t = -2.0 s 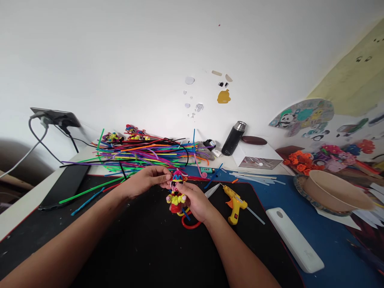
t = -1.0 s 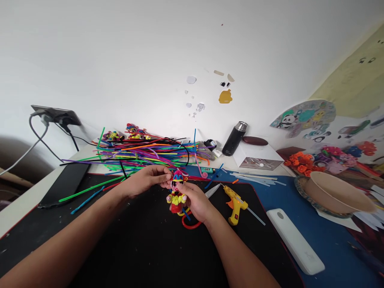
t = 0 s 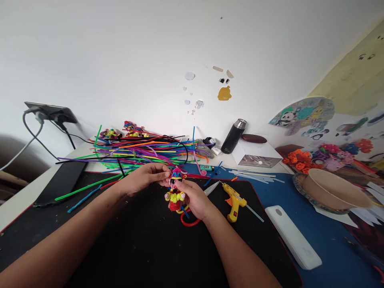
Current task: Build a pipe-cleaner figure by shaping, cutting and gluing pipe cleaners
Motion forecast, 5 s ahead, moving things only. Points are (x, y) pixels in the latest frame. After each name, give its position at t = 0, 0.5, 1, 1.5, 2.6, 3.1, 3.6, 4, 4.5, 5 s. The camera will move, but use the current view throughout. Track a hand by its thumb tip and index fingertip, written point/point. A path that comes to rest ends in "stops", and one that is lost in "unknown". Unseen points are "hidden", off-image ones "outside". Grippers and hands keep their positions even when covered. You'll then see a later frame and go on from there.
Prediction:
multicolored pipe-cleaner figure: (175, 191) (175, 191) (176, 191) (176, 191) (181, 187) (187, 182) (187, 178) (186, 179) (182, 178) (167, 160)
left hand: (173, 174)/(170, 178) (173, 173)/(170, 177) (172, 173)/(170, 178) (169, 169)/(169, 178) (168, 174)/(168, 177) (173, 193)/(174, 200) (178, 181)/(181, 191) (179, 181)/(183, 186) (177, 182)/(179, 183) (163, 166)/(165, 166)
right hand: (175, 179)/(167, 186) (175, 180)/(168, 187) (175, 180)/(168, 186) (176, 179)/(170, 187) (183, 175)/(171, 180) (187, 172)/(175, 174) (192, 169)/(180, 171) (190, 169)/(179, 173) (193, 168)/(179, 175) (186, 171)/(181, 184)

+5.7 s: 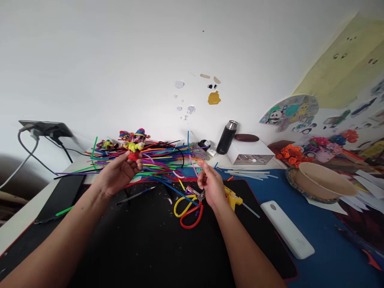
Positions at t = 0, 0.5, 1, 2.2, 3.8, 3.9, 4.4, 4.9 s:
multicolored pipe-cleaner figure: (136, 146) (165, 163) (179, 179) (175, 187) (152, 194) (151, 193) (152, 193) (156, 199)
left hand: (131, 151)/(133, 152) (160, 169)/(161, 169) (175, 185)/(174, 182) (173, 181)/(175, 182) (154, 188)/(154, 188) (153, 188)/(154, 187) (154, 190)/(154, 189) (163, 193)/(157, 195)
right hand: (205, 162)/(199, 164) (187, 174)/(181, 174) (186, 173)/(186, 182) (178, 181)/(178, 186) (178, 182)/(174, 184) stops

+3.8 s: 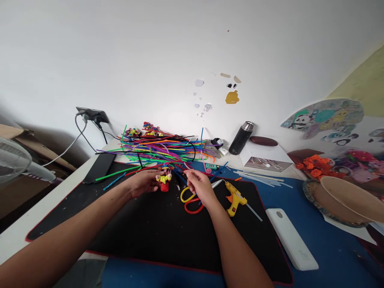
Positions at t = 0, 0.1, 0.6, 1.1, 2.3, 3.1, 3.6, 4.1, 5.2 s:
left hand: (166, 173)/(167, 173) (166, 173)/(166, 173) (166, 175)/(166, 174) (173, 178)/(168, 180) (168, 186)/(170, 182) (165, 181)/(166, 180) (175, 182)/(179, 183) (180, 180)/(182, 181) (200, 163)/(193, 161)

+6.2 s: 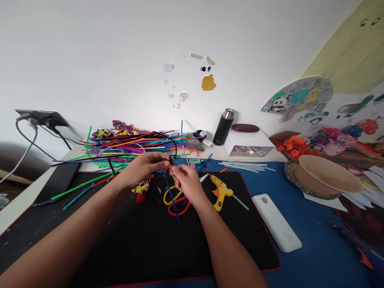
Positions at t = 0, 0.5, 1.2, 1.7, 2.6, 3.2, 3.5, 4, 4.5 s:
short black pipe-cleaner piece: (170, 162) (168, 164) (181, 161) (183, 155) (168, 164) (171, 165) (172, 166) (168, 164) (165, 164)
left hand: (173, 164)/(171, 163) (166, 164)/(164, 166) (165, 164)/(165, 163) (159, 155)/(157, 155) (164, 160)/(164, 161) (169, 164)/(169, 165) (171, 167)/(171, 168) (167, 161)/(165, 165) (166, 163)/(164, 167)
right hand: (171, 165)/(172, 175) (171, 165)/(171, 172) (182, 159)/(183, 165) (187, 157)/(187, 165) (174, 163)/(174, 169) (175, 163)/(177, 167) (176, 162)/(179, 167) (172, 163)/(174, 169) (167, 168)/(170, 174)

